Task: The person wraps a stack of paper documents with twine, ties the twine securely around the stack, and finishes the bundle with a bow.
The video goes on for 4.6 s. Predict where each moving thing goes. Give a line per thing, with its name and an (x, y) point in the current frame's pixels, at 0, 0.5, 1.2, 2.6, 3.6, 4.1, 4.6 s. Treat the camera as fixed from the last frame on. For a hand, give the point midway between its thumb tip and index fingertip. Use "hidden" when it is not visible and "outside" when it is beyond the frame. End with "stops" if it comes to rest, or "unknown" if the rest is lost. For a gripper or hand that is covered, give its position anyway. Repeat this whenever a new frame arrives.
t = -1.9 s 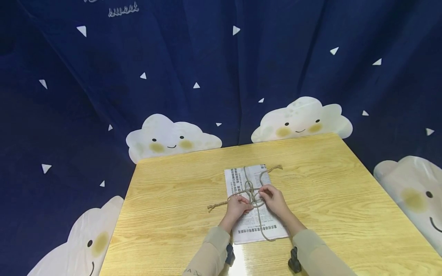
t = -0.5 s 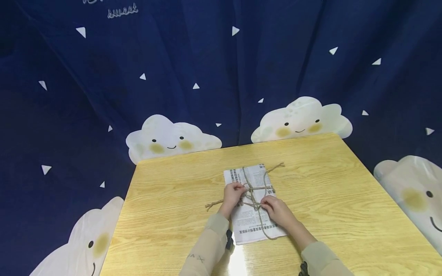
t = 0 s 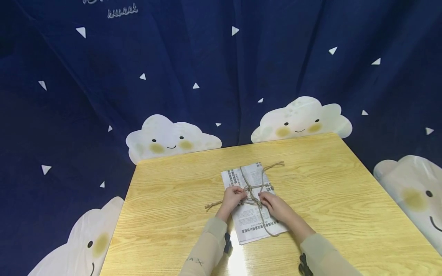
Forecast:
brown jute twine: (252, 195) (253, 195) (255, 196) (261, 197) (258, 196) (254, 192) (253, 190)
left hand: (248, 193) (248, 193) (248, 191) (267, 193) (255, 190) (249, 189) (251, 193)
right hand: (262, 200) (262, 198) (267, 204) (266, 212) (266, 200) (261, 190) (257, 188)

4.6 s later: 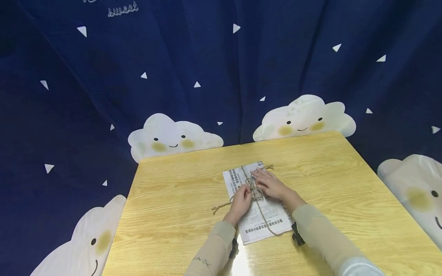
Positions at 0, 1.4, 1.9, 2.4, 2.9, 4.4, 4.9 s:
left hand: (252, 193) (235, 181) (236, 183) (237, 185) (238, 186) stops
right hand: (259, 187) (269, 179) (274, 179) (274, 178) (276, 178) (273, 177) (274, 176)

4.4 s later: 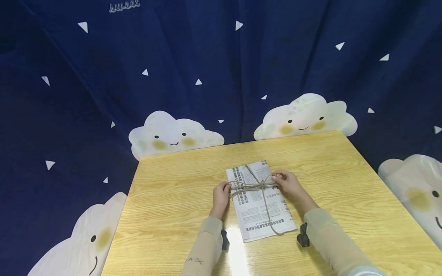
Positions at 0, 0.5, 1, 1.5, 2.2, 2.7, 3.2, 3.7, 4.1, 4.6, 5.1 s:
left hand: (233, 185) (235, 186) (237, 183) (247, 183) (253, 187) (250, 189) (245, 189) (242, 185) (236, 184) (230, 187) (226, 189)
right hand: (274, 176) (274, 175) (273, 176) (275, 175) (276, 176) (276, 179) (273, 183) (273, 182) (276, 180) (281, 181) (285, 181)

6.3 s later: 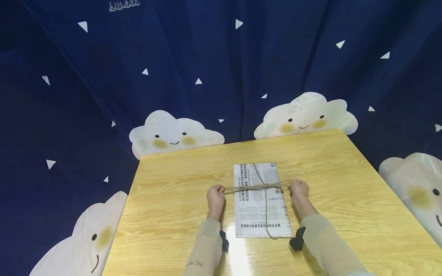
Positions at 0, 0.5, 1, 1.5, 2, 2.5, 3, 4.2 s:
folded newspaper stack: (262, 199) (262, 200) (262, 200) (262, 199) (260, 200) (252, 198) stops
brown jute twine: (264, 186) (265, 187) (266, 186) (266, 185) (264, 186) (254, 184) stops
left hand: (226, 188) (226, 187) (233, 173) (237, 171) (238, 178) (229, 178) (212, 163) unknown
right hand: (295, 182) (294, 182) (282, 161) (280, 164) (277, 171) (270, 169) (286, 151) unknown

